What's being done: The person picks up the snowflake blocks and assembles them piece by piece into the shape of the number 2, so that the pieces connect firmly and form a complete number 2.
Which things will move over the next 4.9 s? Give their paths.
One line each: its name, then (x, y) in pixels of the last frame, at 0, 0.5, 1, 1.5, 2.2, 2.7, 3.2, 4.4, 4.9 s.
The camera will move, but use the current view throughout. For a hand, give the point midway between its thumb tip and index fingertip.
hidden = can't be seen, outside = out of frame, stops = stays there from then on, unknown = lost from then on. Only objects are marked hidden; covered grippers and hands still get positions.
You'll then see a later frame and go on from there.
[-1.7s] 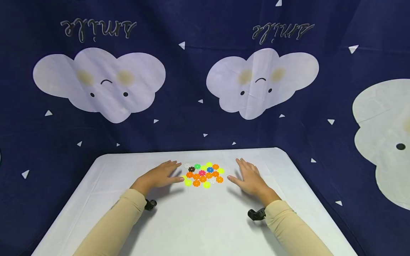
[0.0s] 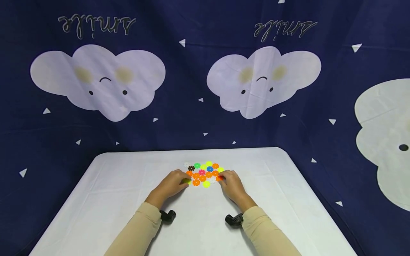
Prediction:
yellow snowflake block: (188, 182) (186, 183) (190, 182) (194, 182) (200, 183) (202, 184) stops
orange snowflake block: (219, 178) (221, 180) (220, 180) (218, 180) (212, 182) (211, 183) (211, 184) (209, 187) (207, 189)
left hand: (191, 183) (190, 183) (193, 184) (196, 183) (201, 184) (204, 185) stops
right hand: (219, 178) (220, 180) (221, 180) (220, 180) (213, 183) (211, 184) (212, 186) (210, 189) (210, 190)

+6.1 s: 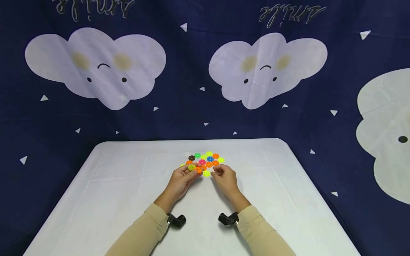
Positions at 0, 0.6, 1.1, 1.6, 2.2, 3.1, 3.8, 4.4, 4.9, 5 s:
right hand: (213, 171) (205, 174) (208, 171) (206, 173) (204, 174) (203, 177) (203, 175) (204, 178) (218, 167) (221, 166)

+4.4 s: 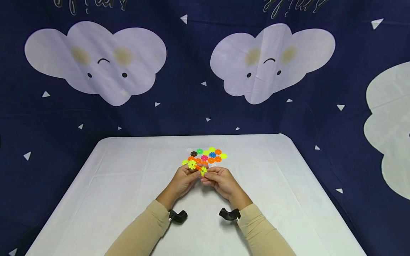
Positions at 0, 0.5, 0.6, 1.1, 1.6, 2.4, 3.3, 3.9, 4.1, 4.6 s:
white snowflake block: hidden (215, 166) (215, 166) (215, 166) (212, 167) (207, 171) stops
right hand: (206, 174) (220, 163) (224, 162) (213, 167) (213, 166) (209, 171) (206, 173) (207, 172) (207, 171) (219, 164)

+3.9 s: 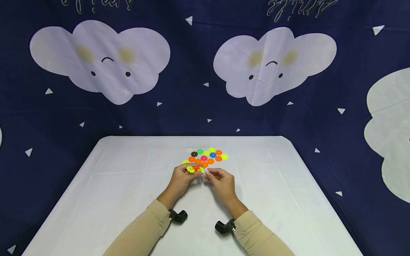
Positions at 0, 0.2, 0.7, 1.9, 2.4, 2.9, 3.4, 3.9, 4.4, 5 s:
yellow snowflake block: (190, 169) (190, 170) (189, 169) (189, 169) (188, 169) (188, 168) (188, 170) (189, 171) (188, 170) (183, 175)
orange snowflake block: (196, 168) (196, 169) (195, 168) (195, 168) (195, 167) (194, 167) (195, 168) (195, 169) (194, 168) (188, 172)
yellow snowflake block: (224, 156) (224, 156) (224, 156) (227, 159) (223, 167) (211, 176) (210, 176) (210, 176) (210, 174) (205, 176)
right hand: (207, 173) (207, 172) (220, 165) (225, 159) (222, 167) (212, 176) (211, 176) (210, 176) (210, 175) (206, 176)

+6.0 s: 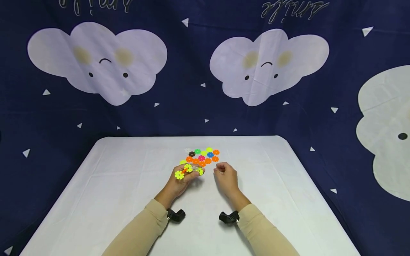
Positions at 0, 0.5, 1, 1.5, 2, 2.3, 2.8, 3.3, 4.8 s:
orange snowflake block: (215, 159) (215, 159) (215, 160) (219, 163) (205, 172) (204, 173) (203, 172) (202, 171) (200, 170)
right hand: (216, 167) (216, 159) (216, 159) (217, 163) (206, 173) (204, 174) (204, 175) (202, 174) (210, 164)

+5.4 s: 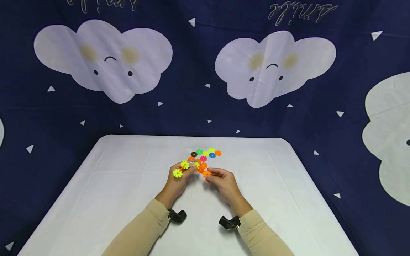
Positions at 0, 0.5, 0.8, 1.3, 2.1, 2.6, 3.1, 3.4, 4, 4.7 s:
yellow snowflake block: (177, 173) (177, 173) (177, 173) (179, 174) (174, 179) (176, 187) (175, 185) (176, 186) (180, 190) (182, 190)
orange snowflake block: (181, 169) (181, 169) (181, 169) (183, 170) (179, 173) (179, 180) (177, 178) (178, 179) (180, 183) (181, 183)
yellow snowflake block: (185, 165) (185, 165) (185, 164) (186, 165) (182, 168) (182, 173) (179, 171) (179, 172) (181, 176) (181, 175)
white snowflake block: (192, 164) (191, 164) (191, 164) (193, 165) (189, 167) (187, 169) (184, 166) (184, 167) stops
yellow snowflake block: (197, 164) (197, 165) (196, 165) (198, 165) (195, 167) (192, 168) (189, 165) stops
orange snowflake block: (207, 174) (206, 175) (205, 174) (205, 175) (205, 174) (204, 173) (201, 170) stops
orange snowflake block: (218, 153) (218, 153) (218, 153) (218, 153) (218, 153) (218, 153) (218, 153) (218, 153) (219, 158) (208, 172)
left hand: (197, 165) (197, 165) (197, 165) (198, 166) (200, 167) (204, 170) (200, 167) stops
right hand: (207, 174) (206, 176) (206, 176) (206, 176) (206, 174) (205, 175) (215, 167) (221, 159) (217, 158) (207, 173)

